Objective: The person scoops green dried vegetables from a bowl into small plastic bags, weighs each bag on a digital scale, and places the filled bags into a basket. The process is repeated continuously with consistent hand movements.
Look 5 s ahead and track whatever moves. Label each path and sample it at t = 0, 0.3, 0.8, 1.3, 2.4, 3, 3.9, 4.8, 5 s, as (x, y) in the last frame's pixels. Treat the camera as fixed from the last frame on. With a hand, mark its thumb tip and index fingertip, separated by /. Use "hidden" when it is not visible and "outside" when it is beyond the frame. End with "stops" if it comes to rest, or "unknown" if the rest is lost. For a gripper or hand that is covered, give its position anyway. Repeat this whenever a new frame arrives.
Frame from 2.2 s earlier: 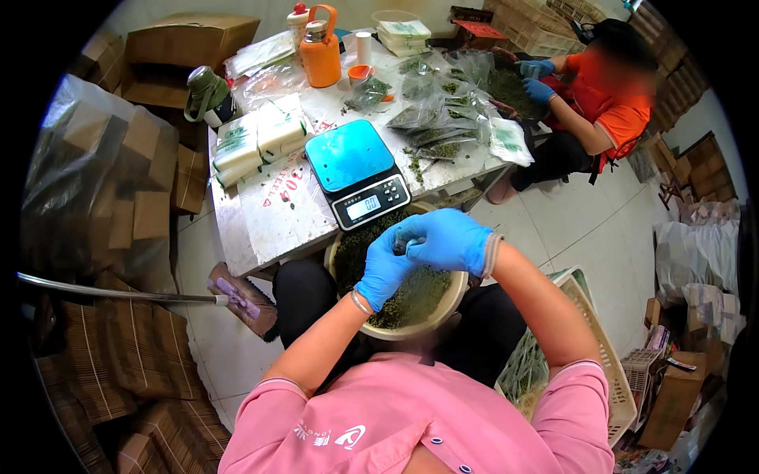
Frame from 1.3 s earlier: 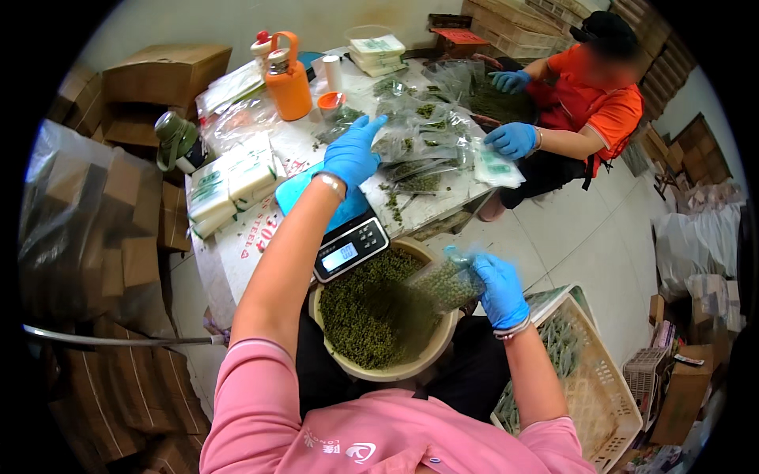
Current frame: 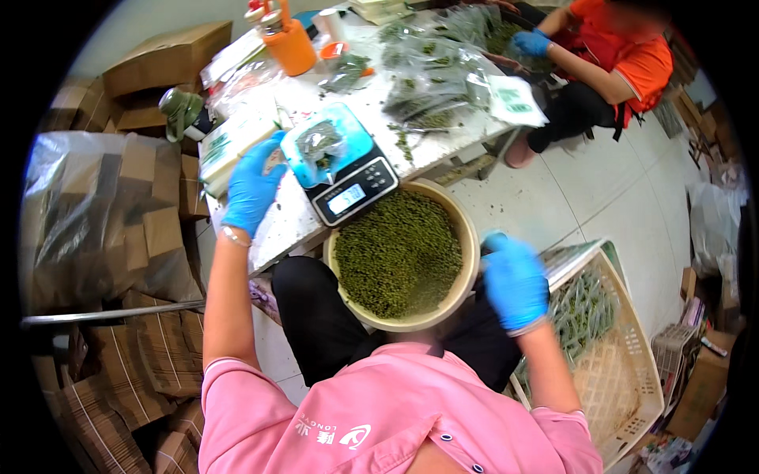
small clear bag of green vegetables: (320, 142) (333, 141) (340, 146) (342, 151) (336, 151) (339, 150) (339, 150) (401, 245) (392, 232)
left hand: (282, 166)/(279, 140) (321, 150)/(325, 118) (337, 164)/(332, 120) (325, 172)/(331, 125) (389, 264)/(388, 264) (387, 257)/(387, 254) (391, 277)/(394, 252) (416, 268)/(415, 240) (414, 260)/(405, 224)
right hand: (494, 258)/(497, 254) (420, 294)/(422, 296) (359, 176)/(343, 155) (406, 253)/(416, 254) (355, 171)/(372, 156) (385, 173)/(399, 148) (392, 252)/(382, 230) (404, 271)/(397, 250) (389, 259)/(389, 245)

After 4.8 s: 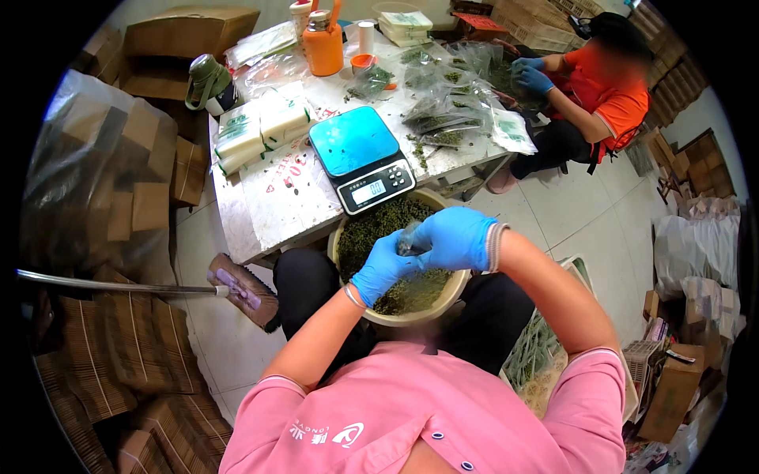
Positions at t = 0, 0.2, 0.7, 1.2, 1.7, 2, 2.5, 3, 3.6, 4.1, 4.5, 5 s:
small clear bag of green vegetables: (410, 241) (406, 226) (433, 237) (462, 200) (606, 289) hidden hidden hidden hidden hidden hidden hidden
small clear bag of green vegetables: hidden hidden hidden (436, 107) (396, 105) (343, 143) (345, 140) (355, 138) (366, 158) (370, 148) (370, 154) (357, 149)
left hand: (424, 262)/(421, 238) (424, 253)/(414, 223) (447, 247)/(442, 212) (448, 225)/(453, 212) (372, 92)/(380, 94) (314, 136)/(322, 126) (298, 126)/(304, 104) (347, 151)/(351, 121) (348, 166)/(367, 134) (356, 163)/(376, 139) (351, 176)/(369, 146) (392, 265)/(389, 261)
right hand: (426, 256)/(416, 240) (422, 240)/(417, 231) (443, 257)/(431, 242) (473, 200)/(469, 186) (612, 297)/(608, 294) (547, 386)/(542, 394) (504, 299)/(508, 298) (421, 304)/(417, 296) (371, 192)/(372, 186) (364, 178)/(368, 162) (415, 255)/(421, 251) (391, 264)/(397, 262)

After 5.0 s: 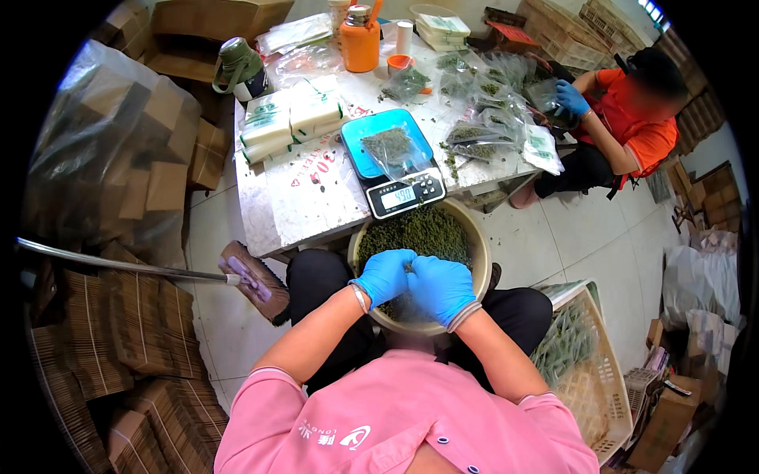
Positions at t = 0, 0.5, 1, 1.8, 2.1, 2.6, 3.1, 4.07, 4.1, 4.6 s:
small clear bag of green vegetables: (394, 150) (394, 150) (394, 150) (396, 151) (390, 147) (396, 151) (396, 151) (442, 246) (443, 254) (438, 257)
left hand: (415, 272)/(412, 268) (421, 267)/(409, 271) (421, 271)/(407, 276) (425, 282)/(407, 282) (425, 267)/(418, 278) (429, 276)/(428, 290) (417, 269)/(407, 279) (449, 283)/(449, 248) (452, 280)/(450, 243) (448, 283)/(448, 237)
right hand: (415, 273)/(421, 271) (426, 193)/(436, 194) (428, 190)/(426, 201) (423, 180)/(452, 147) (411, 155)/(428, 120) (425, 280)/(424, 258) (452, 233)/(453, 239) (457, 274)/(447, 263) (451, 281)/(442, 269) (476, 292)/(459, 272)

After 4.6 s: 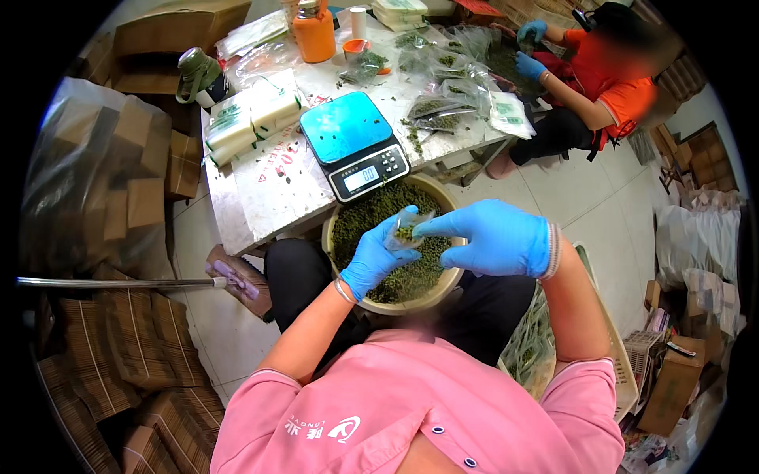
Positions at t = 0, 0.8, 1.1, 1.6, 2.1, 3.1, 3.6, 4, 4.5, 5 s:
small clear bag of green vegetables: (406, 232) (434, 241) (458, 188) (596, 263) (596, 342) hidden hidden hidden hidden hidden
small clear bag of green vegetables: (439, 108) (439, 108) (439, 108) (424, 113) (410, 102) (355, 119) (353, 124) (359, 128) (363, 130) (371, 131)
left hand: (421, 258)/(416, 211) (449, 252)/(450, 227) (455, 215)/(464, 205) (409, 97)/(410, 96) (397, 102)/(391, 96) (334, 151)/(337, 134) (334, 136)/(344, 103) (349, 142)/(350, 106) (351, 149)/(357, 110) (352, 149)/(364, 117)
right hand: (444, 263)/(425, 244) (438, 237)/(437, 231) (466, 200)/(463, 183) (616, 269)/(607, 263) (611, 344)/(608, 343) (412, 279)/(414, 278) (401, 286)/(411, 284) (413, 244)/(408, 227) (373, 140)/(373, 129) (404, 205)/(414, 210)

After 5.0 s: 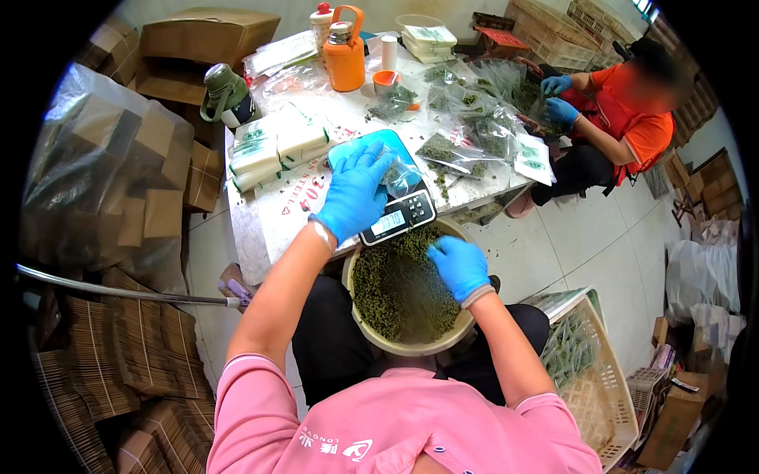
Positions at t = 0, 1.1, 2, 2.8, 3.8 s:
small clear bag of green vegetables: (398, 173) (383, 167) (442, 280) (473, 216) hidden
left hand: (379, 192)/(393, 159) (406, 294)/(405, 290) (458, 302)/(455, 265) (484, 254)/(491, 237) (331, 159)/(340, 136)
right hand: (426, 250)/(436, 256) (424, 259)/(421, 244) (445, 304)/(447, 293) (510, 232)/(507, 215) (548, 392)/(543, 399)

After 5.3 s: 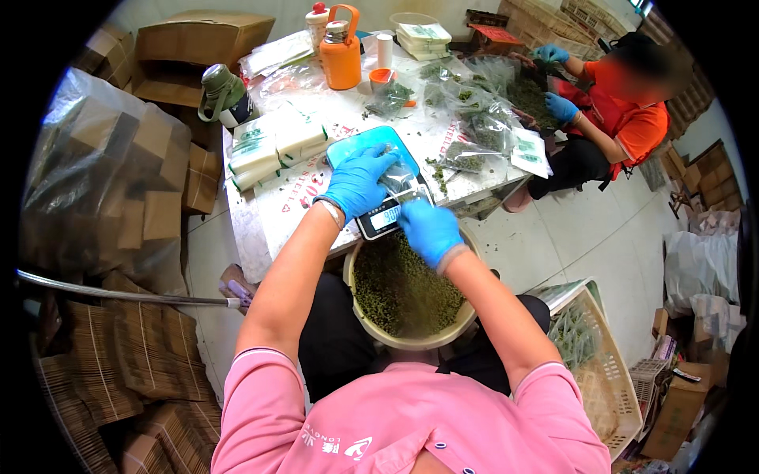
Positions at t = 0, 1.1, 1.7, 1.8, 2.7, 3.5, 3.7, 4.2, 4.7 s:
small clear bag of green vegetables: (398, 177) (546, 251) hidden hidden hidden hidden hidden hidden hidden
small clear bag of green vegetables: (467, 156) (485, 154) (341, 159) (340, 160) (377, 162) (386, 172) (386, 165) (381, 168) (379, 166)
left hand: (382, 185)/(399, 154) (486, 181)/(484, 159) (330, 149)/(334, 130) (322, 149)/(325, 127) (359, 174)/(376, 147) (367, 181)/(386, 146) (372, 181)/(393, 151) (374, 204)/(398, 173) (409, 278)/(405, 275)
right hand: (404, 222)/(407, 221) (573, 244)/(564, 242) (578, 387)/(572, 390) (565, 381)/(560, 385) (437, 323)/(433, 317) (405, 229)/(407, 225) (390, 182)/(397, 174) (424, 262)/(435, 267) (407, 279)/(421, 284)

